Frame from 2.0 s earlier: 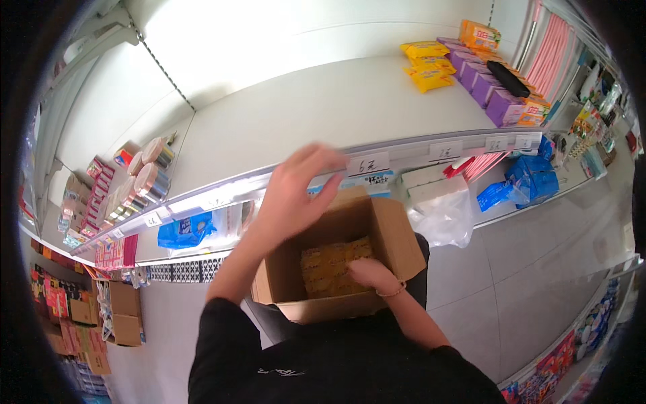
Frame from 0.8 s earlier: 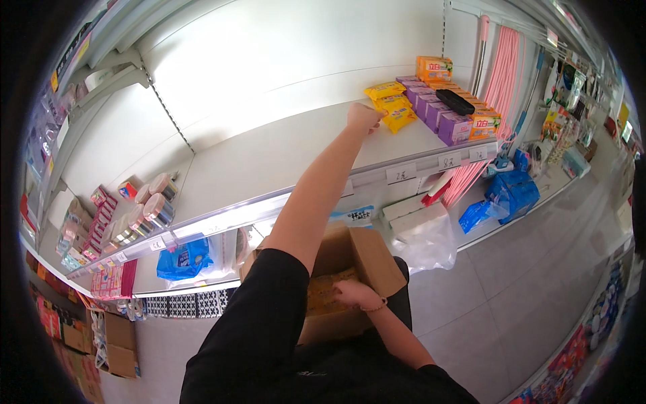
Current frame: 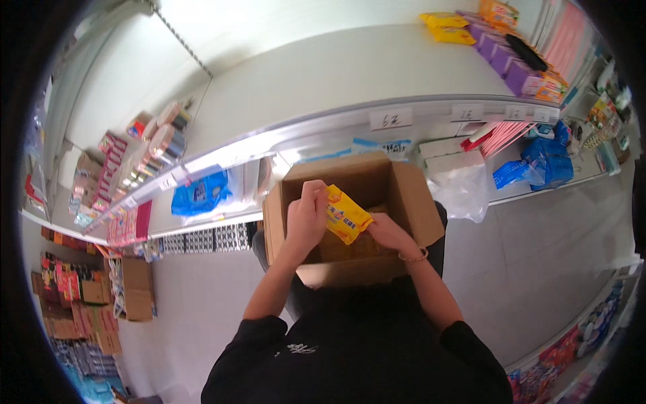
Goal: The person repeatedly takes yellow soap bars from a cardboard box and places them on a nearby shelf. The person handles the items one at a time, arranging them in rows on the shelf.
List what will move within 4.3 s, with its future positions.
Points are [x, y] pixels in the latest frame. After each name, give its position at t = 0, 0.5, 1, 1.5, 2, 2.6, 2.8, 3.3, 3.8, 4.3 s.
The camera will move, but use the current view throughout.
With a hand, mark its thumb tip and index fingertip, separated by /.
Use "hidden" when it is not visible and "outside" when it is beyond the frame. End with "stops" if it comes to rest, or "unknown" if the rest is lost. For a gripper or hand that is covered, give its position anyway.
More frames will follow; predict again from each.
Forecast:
yellow soap bar packet: [345, 214] [339, 228] [361, 209] [367, 217] [358, 219] hidden hidden hidden hidden hidden
left hand: [322, 192]/[320, 185] [330, 232]/[320, 219] [347, 240]/[343, 234] [348, 242]/[346, 235] [352, 244]/[349, 236] [352, 245]/[350, 237] [354, 237]/[355, 228] [418, 66]/[419, 64] [444, 36]/[438, 34] [440, 32]/[436, 32]
right hand: [357, 219]/[357, 229] [360, 236]/[359, 227] [369, 212]/[374, 204] [368, 220]/[378, 216] [372, 223]/[375, 215] [364, 230]/[365, 224] [347, 232]/[348, 230] [365, 236]/[363, 225] stops

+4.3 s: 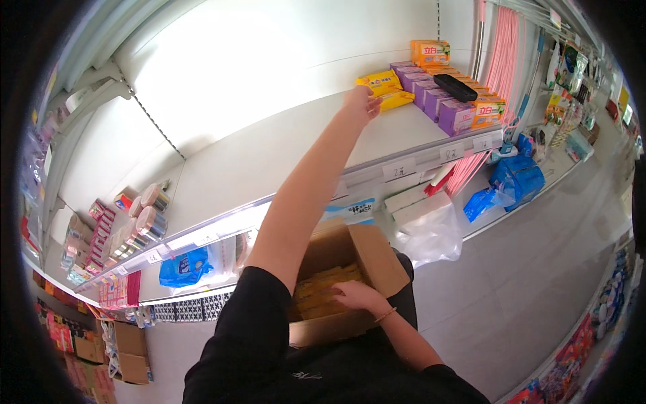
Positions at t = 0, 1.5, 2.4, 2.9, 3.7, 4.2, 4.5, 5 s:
yellow soap bar packet: [378, 82] [312, 295] [329, 289] [334, 281] [336, 279] hidden hidden hidden
left hand: [373, 92]/[370, 92] [301, 296]/[298, 292] [303, 302]/[300, 299] [307, 304]/[305, 299] [308, 307]/[306, 302] [306, 305]/[305, 302] [295, 278]/[296, 271] [369, 116]/[365, 96]
right hand: [334, 297]/[333, 290] [330, 287]/[320, 284] [334, 281]/[335, 279] [338, 290]/[336, 284] [349, 294]/[346, 289] [325, 297]/[329, 289] [318, 296]/[319, 287] [328, 301]/[329, 292]

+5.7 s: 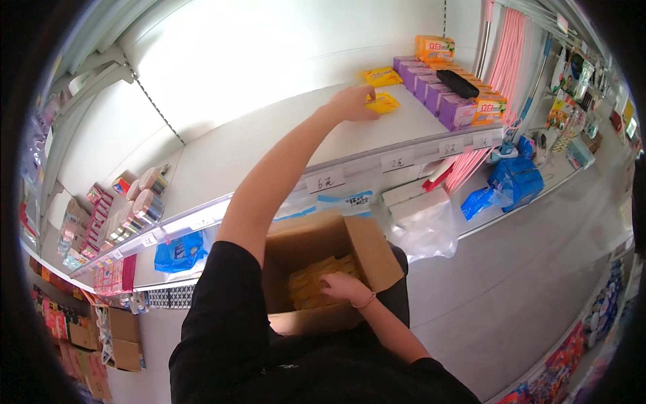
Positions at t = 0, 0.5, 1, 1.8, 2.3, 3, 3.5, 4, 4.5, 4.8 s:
yellow soap bar packet: [381, 103] [312, 248] [308, 269] [335, 274] [328, 272] hidden hidden hidden hidden hidden
left hand: [373, 117]/[369, 99] [301, 266]/[308, 231] [298, 289]/[287, 268] [303, 293]/[299, 282] [302, 292]/[299, 283] [302, 293]/[299, 285] [302, 294]/[299, 283] [303, 236]/[307, 222] [363, 89]/[366, 86] [375, 84]/[371, 87]
right hand: [321, 291]/[320, 281] [326, 260]/[322, 256] [318, 269]/[323, 261] [347, 295]/[352, 287] [333, 295]/[333, 288] [343, 310]/[339, 302] [323, 284]/[317, 278] [330, 286]/[327, 281] stops

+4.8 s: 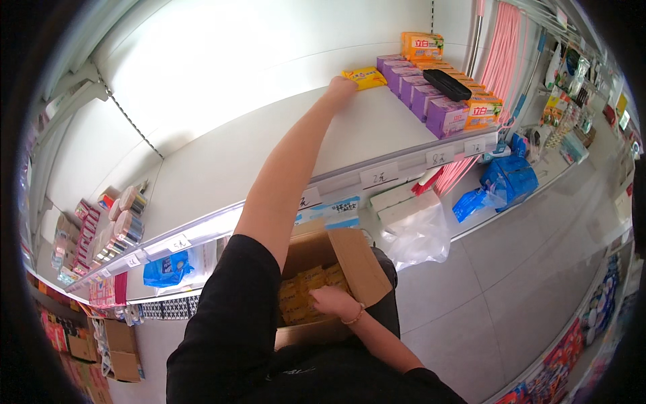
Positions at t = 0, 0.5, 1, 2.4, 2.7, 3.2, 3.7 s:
yellow soap bar packet: [365, 78] [351, 79] [250, 263] [321, 308] [324, 307] hidden hidden
left hand: [356, 86]/[353, 89] [334, 65]/[346, 63] [219, 285]/[260, 235] [267, 312]/[267, 306] [268, 311]/[267, 306] [265, 309]/[265, 305] [269, 305]/[268, 302]
right hand: [315, 302]/[316, 299] [314, 300]/[315, 296] [314, 259]/[285, 269] [334, 312]/[333, 308] [335, 314]/[337, 312] [281, 265]/[274, 256] [450, 92]/[458, 87]

